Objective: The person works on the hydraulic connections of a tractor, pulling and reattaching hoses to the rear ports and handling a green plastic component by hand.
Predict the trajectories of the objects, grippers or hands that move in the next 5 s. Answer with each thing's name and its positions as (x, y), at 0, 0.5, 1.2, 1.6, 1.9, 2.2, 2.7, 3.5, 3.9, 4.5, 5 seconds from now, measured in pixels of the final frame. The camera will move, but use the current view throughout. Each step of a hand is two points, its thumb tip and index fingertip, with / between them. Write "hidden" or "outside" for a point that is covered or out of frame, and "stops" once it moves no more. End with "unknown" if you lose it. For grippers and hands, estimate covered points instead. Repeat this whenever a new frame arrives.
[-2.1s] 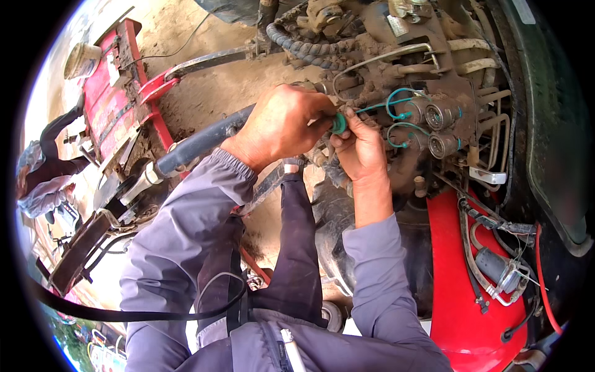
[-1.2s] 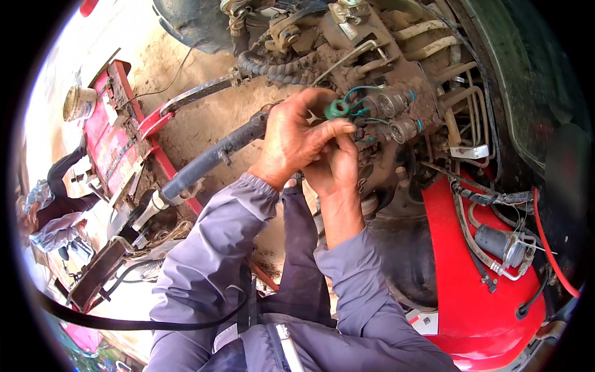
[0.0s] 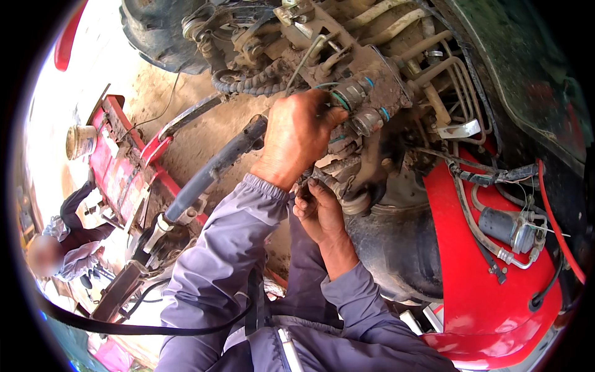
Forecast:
muddy green plastic dust cap: hidden hidden hidden hidden hidden (331, 147) (321, 179) (316, 177) (323, 173) (305, 169) (309, 168)
small metal hydraulic fitting: (305, 189) (303, 168) hidden hidden hidden hidden hidden hidden hidden (292, 186) (296, 179)
left hand: (341, 115)/(328, 105) (344, 114)/(322, 92) (218, 223)/(217, 216) (211, 227)/(213, 221) (236, 228)/(237, 223) (262, 215)/(263, 207) (326, 196)/(314, 173) (322, 189)/(311, 170) (304, 168)/(304, 161) (307, 185)/(302, 160) (310, 179)/(305, 160)
right hand: (313, 182)/(306, 182) (304, 179)/(298, 181) (365, 137)/(360, 131) (337, 108)/(338, 108) (335, 122)/(339, 115) (334, 142)/(330, 141) (332, 162)/(319, 162) (329, 175)/(321, 166) (336, 163)/(324, 161) (324, 154)/(313, 150) (326, 148)/(315, 148)

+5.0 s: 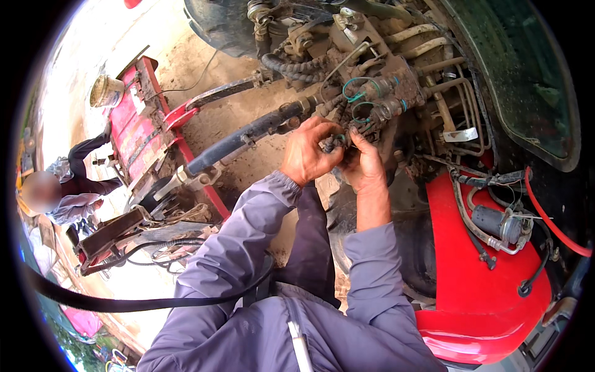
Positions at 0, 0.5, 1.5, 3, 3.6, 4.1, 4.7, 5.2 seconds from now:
muddy green plastic dust cap: (338, 141) hidden hidden (315, 164) (294, 172) (300, 171) (295, 170) (294, 169)
small metal hydraulic fitting: (326, 147) hidden hidden (287, 175) (276, 184) (280, 185) (278, 182) (274, 179)
left hand: (338, 149)/(337, 133) (307, 162)/(303, 163) (306, 191)/(305, 184) (311, 184)/(300, 152) (297, 188)/(289, 159) (303, 188)/(294, 161) (305, 187)/(295, 157) (304, 185)/(290, 155)
right hand: (354, 129)/(344, 128) (346, 146)/(348, 143) (389, 138)/(393, 136) (309, 178)/(312, 161) (300, 168)/(290, 164) (317, 170)/(304, 166) (310, 180)/(306, 165) (305, 182)/(307, 174)

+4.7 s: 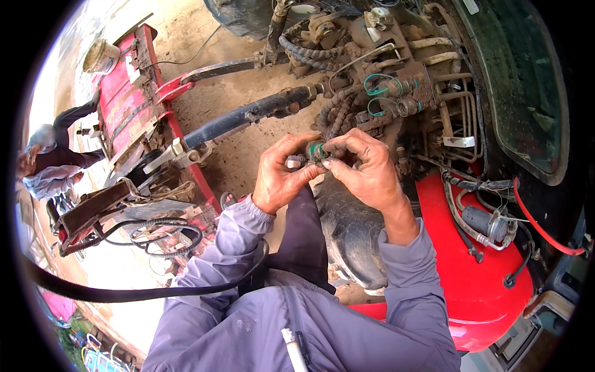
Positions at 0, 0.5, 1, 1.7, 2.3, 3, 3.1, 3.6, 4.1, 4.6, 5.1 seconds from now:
muddy green plastic dust cap: (316, 151) (316, 150) (317, 146) (320, 173) (315, 155) (303, 153) (301, 151) (300, 158) (311, 170) (311, 177) (314, 171)
left hand: (322, 170)/(315, 139) (323, 167)/(312, 136) (316, 162)/(310, 133) (316, 194)/(316, 160) (320, 173)/(310, 144) (310, 172)/(299, 145) (306, 168)/(296, 143) (307, 176)/(296, 153) (314, 189)/(304, 162) (315, 201)/(314, 164) (319, 194)/(313, 161)
right hand: (332, 162)/(330, 148) (326, 165)/(329, 157) (328, 157)/(329, 139) (326, 159)/(327, 155) (331, 165)/(325, 145) (314, 165)/(315, 160) (312, 163)/(312, 162) (307, 169)/(309, 168) (322, 180)/(322, 175) (338, 148)/(334, 139) (334, 163)/(330, 149)

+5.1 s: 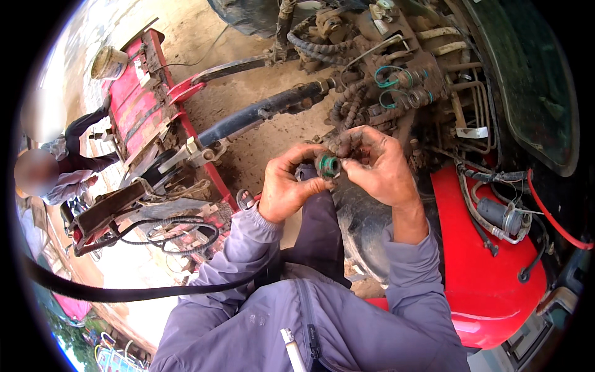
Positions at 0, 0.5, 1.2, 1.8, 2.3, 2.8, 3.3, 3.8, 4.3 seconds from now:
muddy green plastic dust cap: (328, 166) (288, 152) (293, 134) (284, 91) (288, 88) (294, 78) (297, 80) (291, 120) (314, 131)
left hand: (333, 188)/(327, 155) (276, 157)/(289, 149) (274, 151)/(292, 145) (266, 194)/(278, 192) (270, 196)/(282, 194) (272, 197)/(282, 195) (272, 181)/(279, 175) (264, 95)/(267, 84) (297, 141)/(291, 124)
right hand: (348, 157)/(344, 143) (295, 165)/(303, 146) (300, 124)/(302, 125) (291, 82)/(295, 82) (290, 82)/(294, 81) (280, 79)/(287, 78) (304, 73)/(299, 71) (298, 117)/(288, 111) (337, 125)/(327, 108)

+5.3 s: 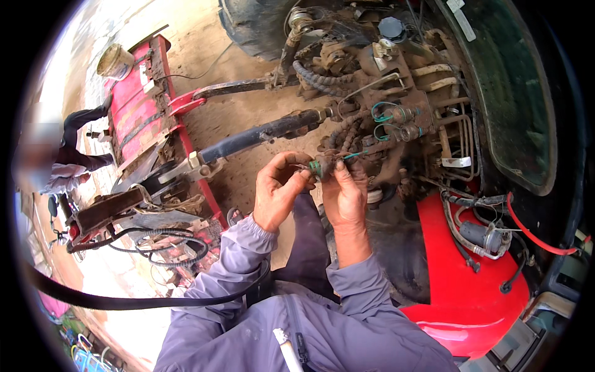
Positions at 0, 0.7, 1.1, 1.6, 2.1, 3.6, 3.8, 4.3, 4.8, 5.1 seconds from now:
muddy green plastic dust cap: (321, 167) (326, 187) (376, 151) (399, 132) stops
left hand: (308, 174)/(307, 159) (312, 189)/(314, 185) (312, 176)/(316, 154) (298, 194)/(303, 178) (295, 203)/(300, 189) (167, 208)/(166, 200) (171, 194)/(169, 186) (188, 172)/(183, 164) (192, 175)/(186, 165) (196, 177)/(188, 161)
right hand: (338, 164)/(339, 155) (325, 205)/(328, 183) (365, 158)/(359, 160) (393, 133)/(387, 134) (398, 131)/(392, 130) (276, 166)/(281, 169) (382, 152)/(380, 156) (404, 141)/(399, 141) (349, 183)/(344, 189) (329, 225)/(327, 227)

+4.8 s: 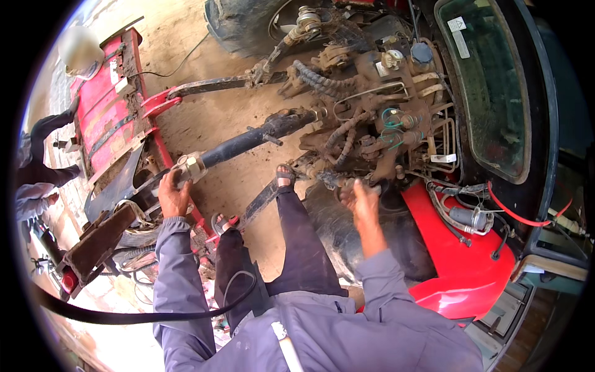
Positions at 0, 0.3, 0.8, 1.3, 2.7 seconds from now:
left hand: (188, 183)/(179, 171) (192, 184)/(182, 167) (180, 193)/(169, 173) (187, 190)/(176, 170) (154, 282)/(144, 272)
right hand: (358, 180)/(350, 186) (341, 220)/(336, 223) (288, 192)/(289, 195) (223, 170)/(225, 158) (49, 196)/(65, 183)

